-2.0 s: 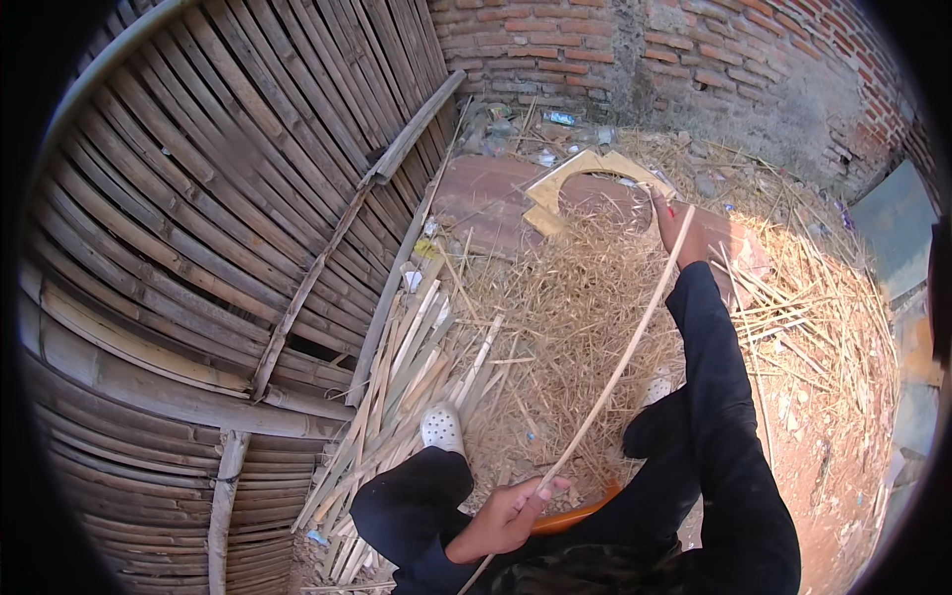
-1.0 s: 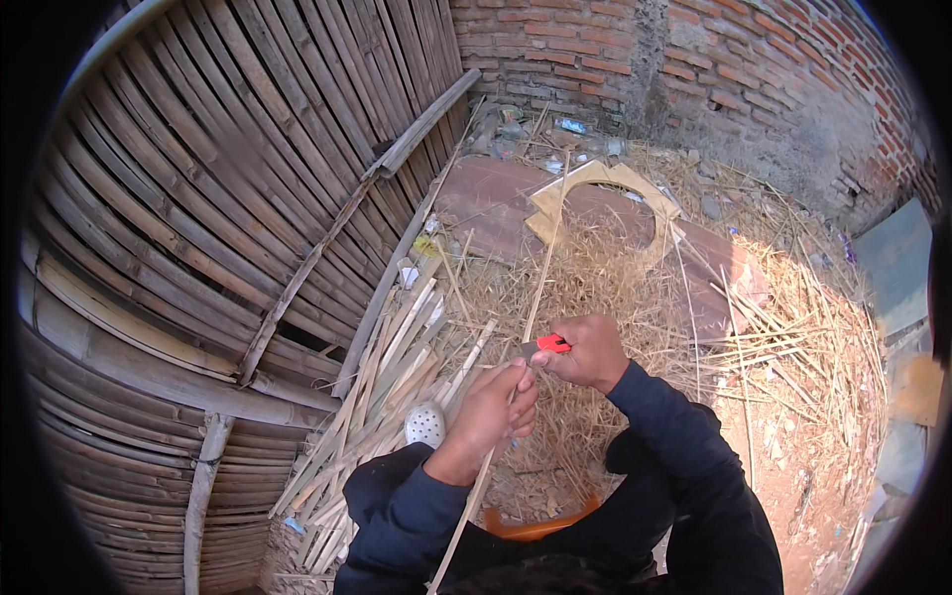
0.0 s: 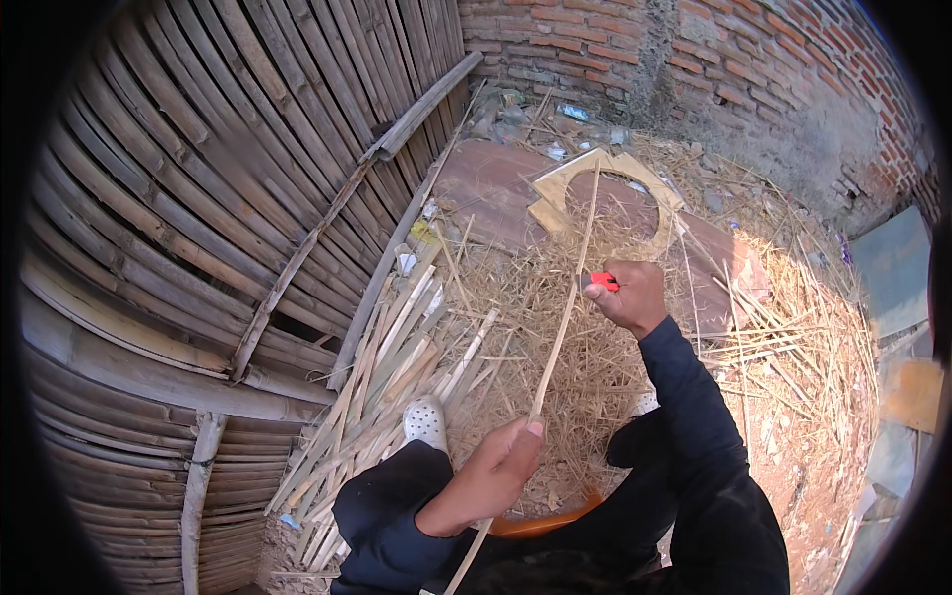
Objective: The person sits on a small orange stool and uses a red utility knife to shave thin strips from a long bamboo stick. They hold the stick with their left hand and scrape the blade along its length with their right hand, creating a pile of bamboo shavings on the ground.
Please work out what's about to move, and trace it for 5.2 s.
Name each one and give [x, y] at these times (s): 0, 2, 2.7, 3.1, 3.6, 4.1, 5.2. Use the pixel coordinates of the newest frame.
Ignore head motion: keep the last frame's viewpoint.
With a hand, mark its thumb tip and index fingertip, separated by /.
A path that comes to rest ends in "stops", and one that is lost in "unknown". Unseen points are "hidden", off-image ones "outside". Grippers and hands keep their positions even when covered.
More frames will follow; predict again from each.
long bamboo stick: [547, 375] [535, 369] [598, 389] [563, 400] [508, 373] [524, 381] [569, 400]
red utility knife: [599, 280] [559, 338] [670, 236] [699, 220] [530, 387] [554, 339] [664, 222]
left hand: [540, 424]/[531, 459] [532, 421]/[530, 445] [555, 494]/[550, 504] [529, 495]/[522, 512] [507, 432]/[512, 455] [525, 438]/[524, 462] [540, 486]/[539, 498]
right hand: [579, 288]/[613, 289] [536, 357]/[566, 342] [649, 234]/[666, 253] [689, 218]/[695, 258] [509, 412]/[551, 389] [532, 359]/[567, 346] [654, 218]/[658, 257]

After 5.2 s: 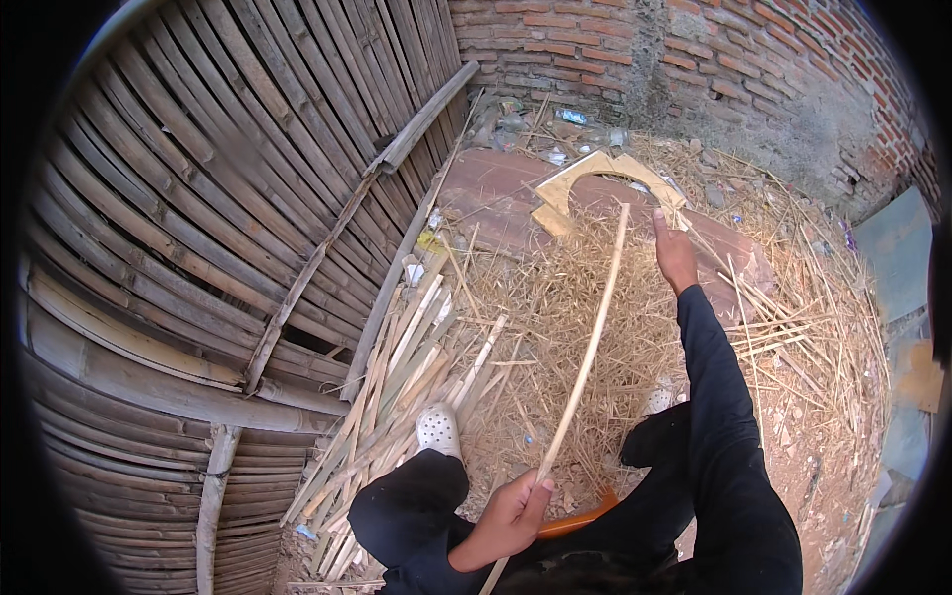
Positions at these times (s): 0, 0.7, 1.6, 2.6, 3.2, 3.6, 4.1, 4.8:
long bamboo stick: [576, 399] [521, 383] [529, 398] [547, 394] [524, 388] [536, 398] [559, 411] [521, 383]
red utility knife: [662, 220] [536, 401] [553, 335] [669, 224] [551, 360] [562, 327] [597, 270] [548, 380]
left hand: [551, 485]/[550, 496] [526, 447]/[530, 429] [534, 463]/[536, 444] [538, 475]/[544, 456] [529, 454]/[532, 432] [536, 466]/[540, 445] [549, 486]/[554, 464] [523, 458]/[522, 428]
right hand: [652, 217]/[659, 255] [524, 413]/[561, 390] [537, 348]/[565, 336] [654, 226]/[672, 262] [531, 389]/[569, 371] [542, 351]/[576, 346] [580, 266]/[610, 289] [532, 403]/[571, 377]

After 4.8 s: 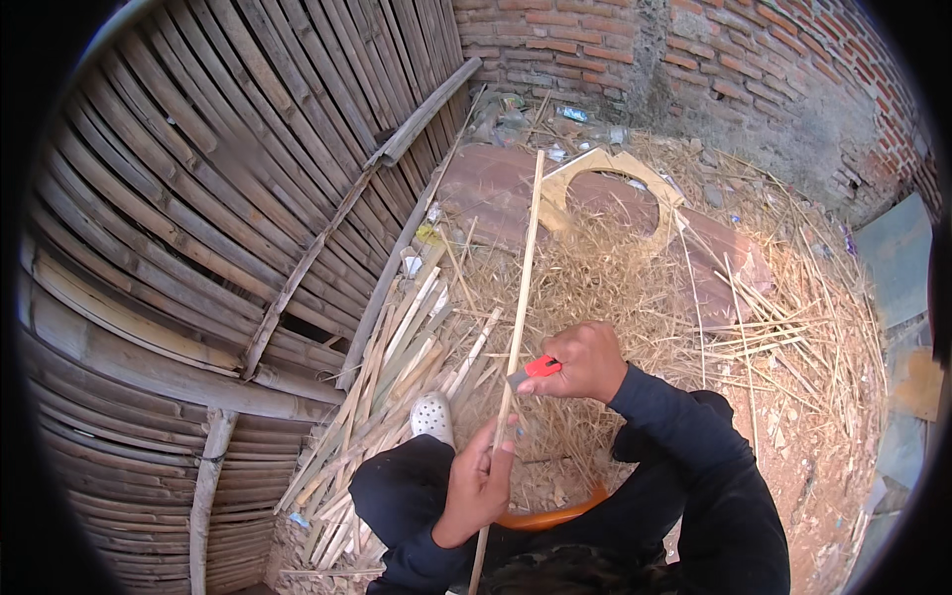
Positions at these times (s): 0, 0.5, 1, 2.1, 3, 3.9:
long bamboo stick: [512, 369] [528, 377] [578, 389] [502, 374] [507, 385] [509, 385]
red utility knife: [538, 367] [556, 323] [668, 214] [534, 348] [560, 326] [543, 330]
left hand: [511, 444]/[512, 415] [519, 457]/[523, 429] [531, 482]/[540, 458] [507, 443]/[505, 412] [500, 458]/[501, 429] [504, 446]/[500, 422]
right hand: [521, 389]/[562, 366] [533, 348]/[571, 338] [648, 206]/[666, 247] [516, 363]/[557, 349] [542, 337]/[581, 338] [519, 354]/[552, 338]

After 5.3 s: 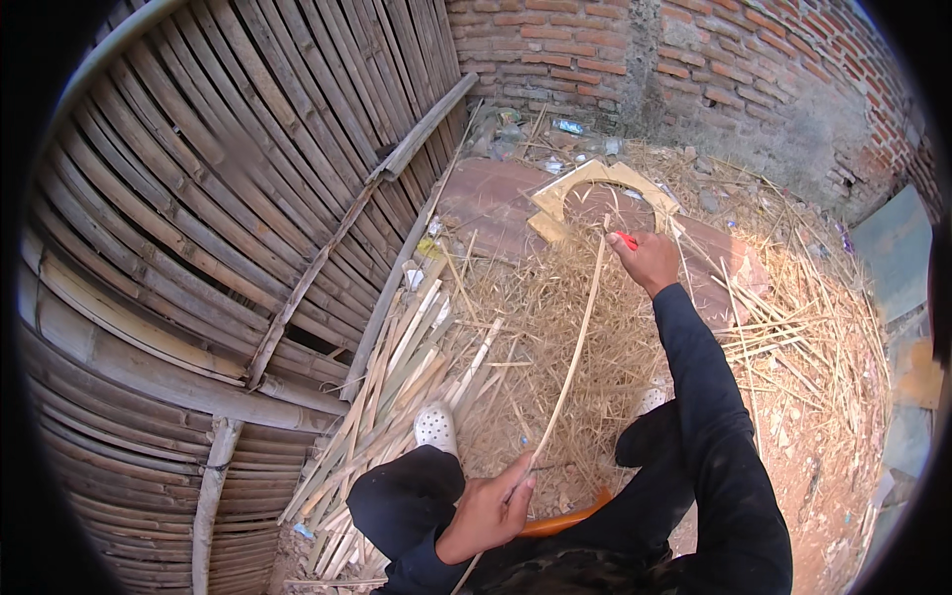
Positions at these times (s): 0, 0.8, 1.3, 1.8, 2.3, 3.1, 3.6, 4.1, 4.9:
long bamboo stick: [559, 405] [512, 376] [535, 386] [534, 397] [535, 398] [593, 410] [525, 372] [539, 357] [532, 358]
red utility knife: [625, 239] [532, 411] [559, 344] [567, 317] [565, 339] [665, 223] [597, 313] [562, 346] [559, 340]
left hand: [531, 484]/[533, 451] [503, 445]/[510, 424] [521, 458]/[529, 437] [520, 470]/[530, 450] [520, 478]/[529, 455] [554, 512]/[567, 488] [516, 426]/[524, 400] [547, 373]/[554, 353] [533, 383]/[525, 356]
right hand: [609, 235]/[635, 250] [519, 423]/[555, 406] [536, 367]/[571, 361] [545, 338]/[575, 339] [546, 345]/[573, 348] [651, 211]/[665, 242] [581, 316]/[603, 321] [544, 356]/[564, 341] [537, 361]/[564, 351]

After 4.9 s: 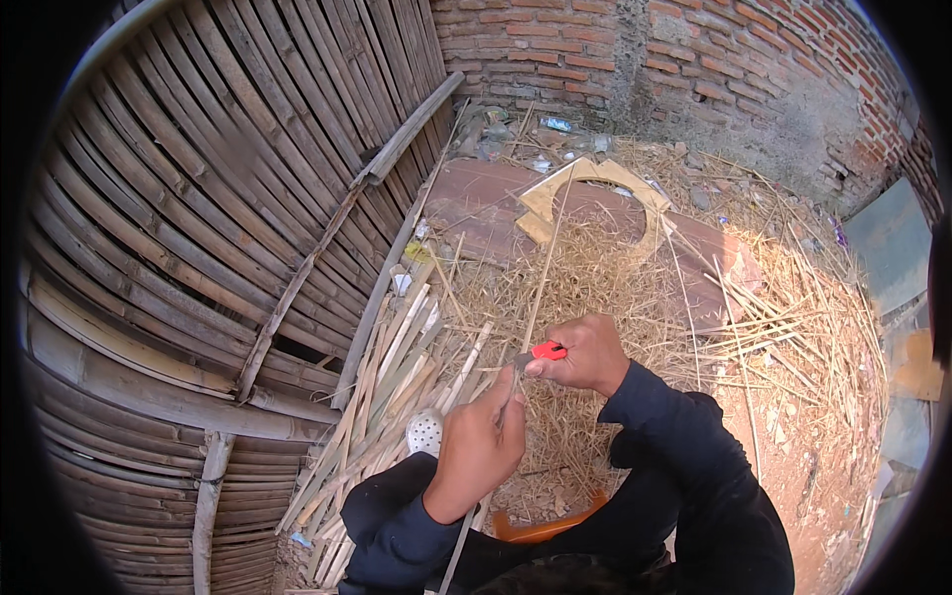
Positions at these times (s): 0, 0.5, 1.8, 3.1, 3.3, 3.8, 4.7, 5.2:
long bamboo stick: [518, 372] [516, 375] [488, 392] [510, 381] [542, 391] [527, 379] [500, 378] [499, 376]
red utility knife: [546, 351] [548, 349] [582, 301] [534, 352] [599, 254] [563, 305] [535, 370] [529, 360]
left hand: [518, 398]/[511, 369] [509, 417]/[512, 387] [487, 438]/[497, 415] [502, 439]/[508, 410] [520, 461]/[528, 432] [514, 459]/[519, 429] [488, 429]/[513, 424] [490, 418]/[499, 442]
right hand: [522, 373]/[551, 361] [525, 359]/[562, 349] [570, 306]/[597, 317] [515, 354]/[545, 347] [568, 262]/[593, 283] [545, 311]/[579, 312] [521, 376]/[558, 368] [506, 386]/[546, 369]

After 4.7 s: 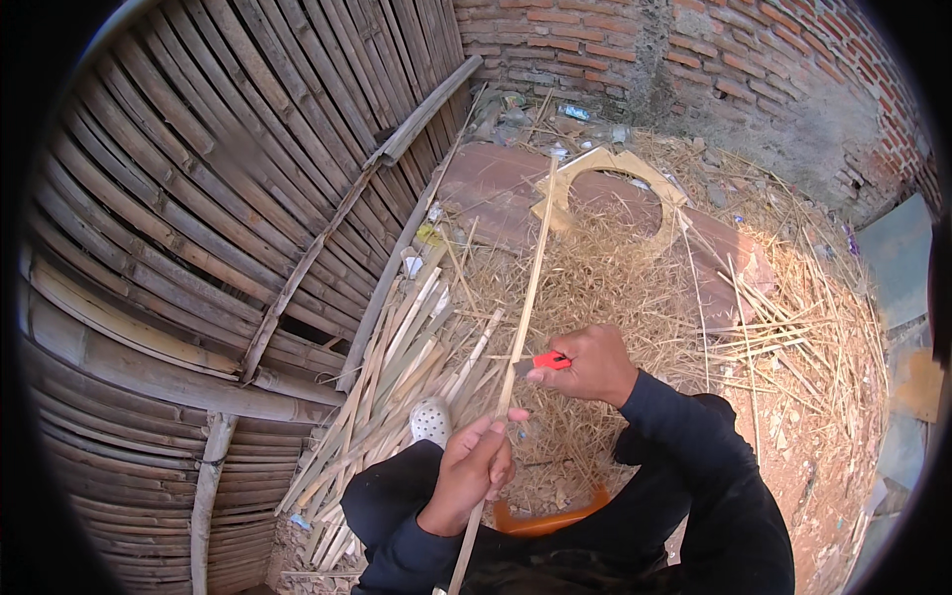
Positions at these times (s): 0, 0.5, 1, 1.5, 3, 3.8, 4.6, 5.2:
long bamboo stick: [512, 369] [511, 367] [520, 365] [539, 373] [508, 372] [539, 376] [501, 395] [510, 375]
red utility knife: [547, 361] [542, 351] [542, 366] [574, 298] [546, 340] [581, 288] [584, 317] [542, 352]
left hand: [497, 421]/[523, 416] [500, 410]/[508, 435] [506, 414]/[511, 442] [517, 438]/[521, 469] [500, 437]/[510, 462] [519, 450]/[523, 476] [501, 453]/[511, 472] [507, 443]/[519, 463]
right hand: [532, 368]/[570, 360] [517, 377]/[558, 361] [525, 377]/[565, 357] [560, 303]/[592, 302] [525, 366]/[564, 341] [558, 302]/[595, 302] [572, 320]/[605, 329] [520, 383]/[554, 362]

